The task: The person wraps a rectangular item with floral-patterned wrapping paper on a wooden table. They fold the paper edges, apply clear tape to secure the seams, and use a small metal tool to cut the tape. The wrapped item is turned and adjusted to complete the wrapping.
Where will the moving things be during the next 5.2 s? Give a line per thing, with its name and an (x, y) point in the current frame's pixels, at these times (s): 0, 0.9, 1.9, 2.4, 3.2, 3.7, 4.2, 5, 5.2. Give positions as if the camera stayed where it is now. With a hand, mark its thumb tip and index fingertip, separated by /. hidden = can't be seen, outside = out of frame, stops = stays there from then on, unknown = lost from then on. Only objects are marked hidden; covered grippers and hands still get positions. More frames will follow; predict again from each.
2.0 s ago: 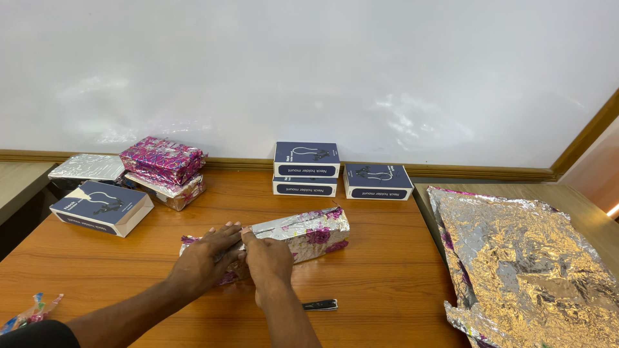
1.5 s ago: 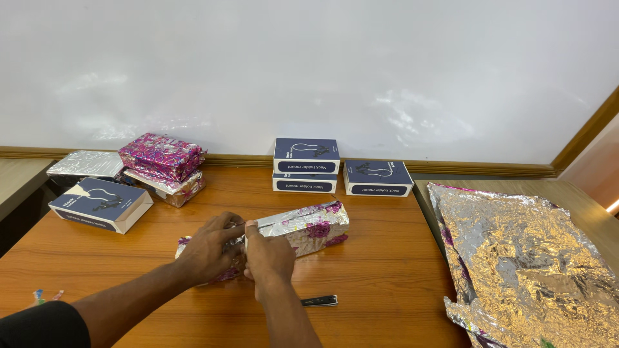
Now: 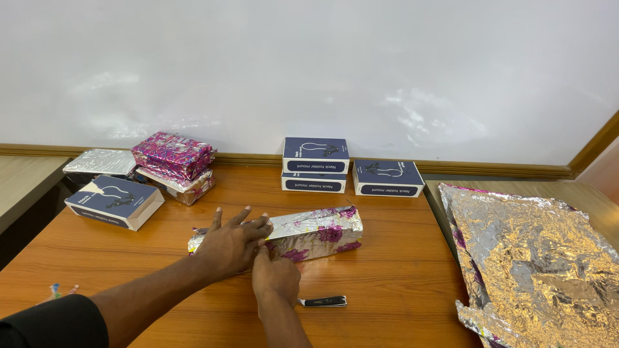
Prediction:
roll of clear tape: hidden (257, 259) (251, 264) (251, 263) (246, 265) stops
metal nail clipper with small blade: (321, 302) (321, 302) (316, 305) (286, 293) (260, 248) (267, 283) (268, 268) stops
left hand: (261, 245)/(270, 228) (248, 246)/(236, 247) (253, 246)/(249, 241) stops
right hand: (262, 243)/(267, 266) (252, 257)/(251, 271) (296, 316)/(297, 294) (284, 307)/(289, 296) (260, 249)/(257, 241) stops

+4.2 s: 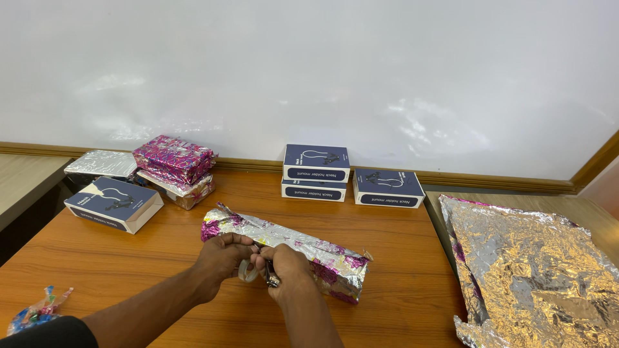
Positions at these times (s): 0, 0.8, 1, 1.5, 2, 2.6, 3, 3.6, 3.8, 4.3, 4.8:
roll of clear tape: (248, 271) (246, 271) (246, 271) (243, 269) (251, 268) (246, 269) (248, 269) (229, 292) (230, 282) (227, 265) (240, 251)
metal nail clipper with small blade: (271, 275) (271, 275) (267, 274) (258, 269) (268, 292) (271, 298) (274, 304) stops
left hand: (252, 250)/(250, 245) (253, 249)/(251, 245) (253, 250)/(251, 245) (256, 249)/(254, 245) (257, 250)/(253, 243) (253, 252)/(252, 244) (256, 253)/(254, 247) (242, 282)/(232, 271) (241, 269)/(231, 262) (237, 252)/(234, 220) (235, 256)/(242, 219)
right hand: (265, 252)/(260, 251) (264, 252)/(259, 251) (265, 253)/(261, 251) (271, 251)/(265, 248) (275, 291)/(273, 291) (266, 263)/(269, 255) (259, 241)/(261, 241) (258, 243)/(262, 241) (258, 246)/(259, 238) (254, 248)/(262, 227) (269, 253)/(272, 223)

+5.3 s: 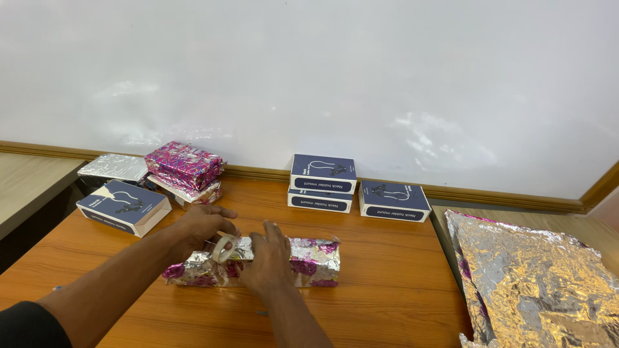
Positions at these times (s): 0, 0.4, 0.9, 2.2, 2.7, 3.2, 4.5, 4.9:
long box in silver floral wrapping paper: (253, 262) (251, 267) (241, 265) (239, 263) (242, 265) stops
roll of clear tape: (224, 248) (270, 253) (256, 247) (248, 245) (271, 250) (271, 253) (272, 258) (275, 256)
left hand: (236, 232)/(235, 217) (265, 231)/(268, 223) (250, 229)/(251, 227) (246, 224)/(247, 219) (272, 236)/(272, 232) (273, 237)/(274, 228) (273, 242)/(278, 232) (278, 239)/(279, 232)
right hand: (250, 268)/(256, 237) (291, 256)/(295, 247) (284, 260)/(295, 250) (264, 263)/(265, 251) (265, 259)/(271, 268) (266, 261)/(270, 267) (267, 268)/(270, 274) (267, 262)/(274, 273)

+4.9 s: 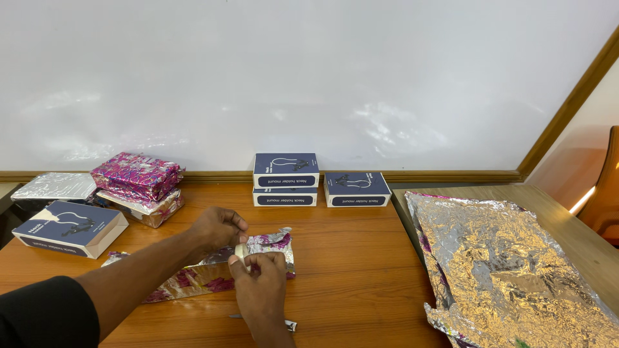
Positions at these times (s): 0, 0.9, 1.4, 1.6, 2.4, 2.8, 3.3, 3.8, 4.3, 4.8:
left hand: (244, 237)/(245, 230) (246, 233)/(242, 226) (243, 234)/(243, 226) (244, 232)/(243, 224) (238, 241)/(247, 238) (238, 264)/(245, 245) (243, 262)/(245, 242) (246, 259)/(251, 239) (253, 252)/(250, 242) (252, 262)/(253, 249)
right hand: (232, 261)/(241, 271) (232, 257)/(237, 261) (234, 259)/(239, 260) (235, 255)/(240, 258) (234, 254)/(238, 258) (239, 253)/(236, 264) (252, 241)/(240, 269) (251, 258)/(252, 282) stops

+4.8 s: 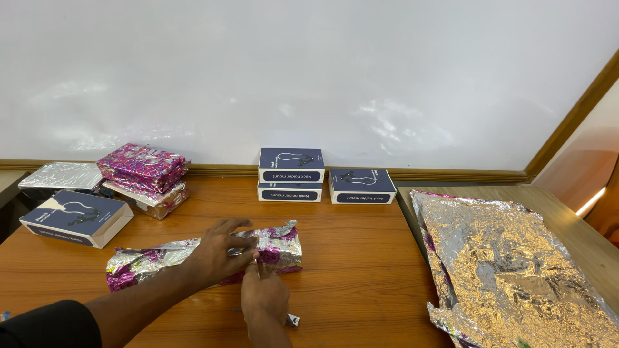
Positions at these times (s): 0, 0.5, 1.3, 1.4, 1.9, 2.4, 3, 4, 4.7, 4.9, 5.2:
long box in silver floral wrapping paper: (206, 259) (207, 260) (210, 253) (210, 253) (221, 248) (220, 247) (217, 247) stops
roll of clear tape: hidden hidden (250, 269) (249, 270) (246, 279) stops
metal nail clipper with small blade: (291, 319) (291, 319) (291, 319) (291, 319) (282, 317) (255, 311) (286, 303) (269, 298) (267, 292) (265, 292) (260, 289)
left hand: (253, 256)/(254, 243) (254, 257)/(255, 242) (242, 267)/(239, 269) (248, 265)/(241, 270) (246, 267)/(243, 268) (244, 266)/(245, 265) (246, 264)/(250, 264) (246, 264)/(250, 267) (245, 261)/(249, 266) stops
right hand: (253, 256)/(257, 277) (251, 262)/(249, 292) (247, 272)/(241, 284) (246, 276)/(241, 286) (231, 346)/(244, 321) (267, 324)/(264, 312) (266, 276)/(259, 278) (259, 263)/(251, 262) stops

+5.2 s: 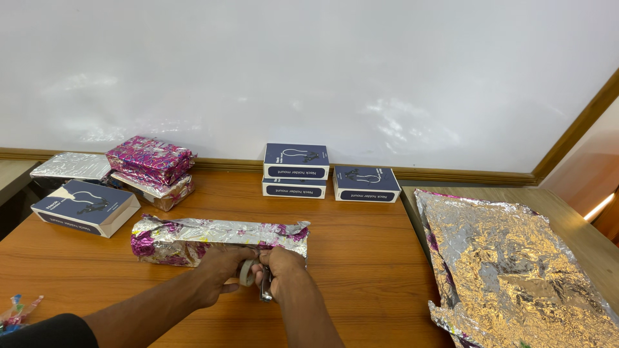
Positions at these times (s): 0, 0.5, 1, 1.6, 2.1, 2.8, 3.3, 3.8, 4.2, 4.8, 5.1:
roll of clear tape: (248, 273) (251, 273) (254, 272) (252, 274) (253, 272) (250, 269) (238, 278) (232, 273) (235, 269) (242, 270) (243, 274)
metal nail clipper with small blade: (265, 282) (247, 274) (279, 325) (263, 322) stops
left hand: (253, 253)/(254, 259) (252, 253)/(259, 257) (261, 254)/(264, 259) (260, 257)/(265, 260) (260, 255)/(264, 262) (260, 251)/(258, 262) (245, 262)/(250, 266) (236, 263)/(240, 262) (235, 262)/(237, 258) (241, 265)/(242, 261) (241, 270)/(242, 261)
right hand: (265, 254)/(259, 255) (268, 253)/(259, 253) (270, 281)/(271, 296) (272, 256)/(278, 251) (263, 246)/(265, 239) (266, 247)/(267, 244) (269, 255)/(266, 239) (266, 253)/(264, 241) (273, 251)/(266, 238) (236, 279)/(244, 277) (236, 282)/(242, 280)

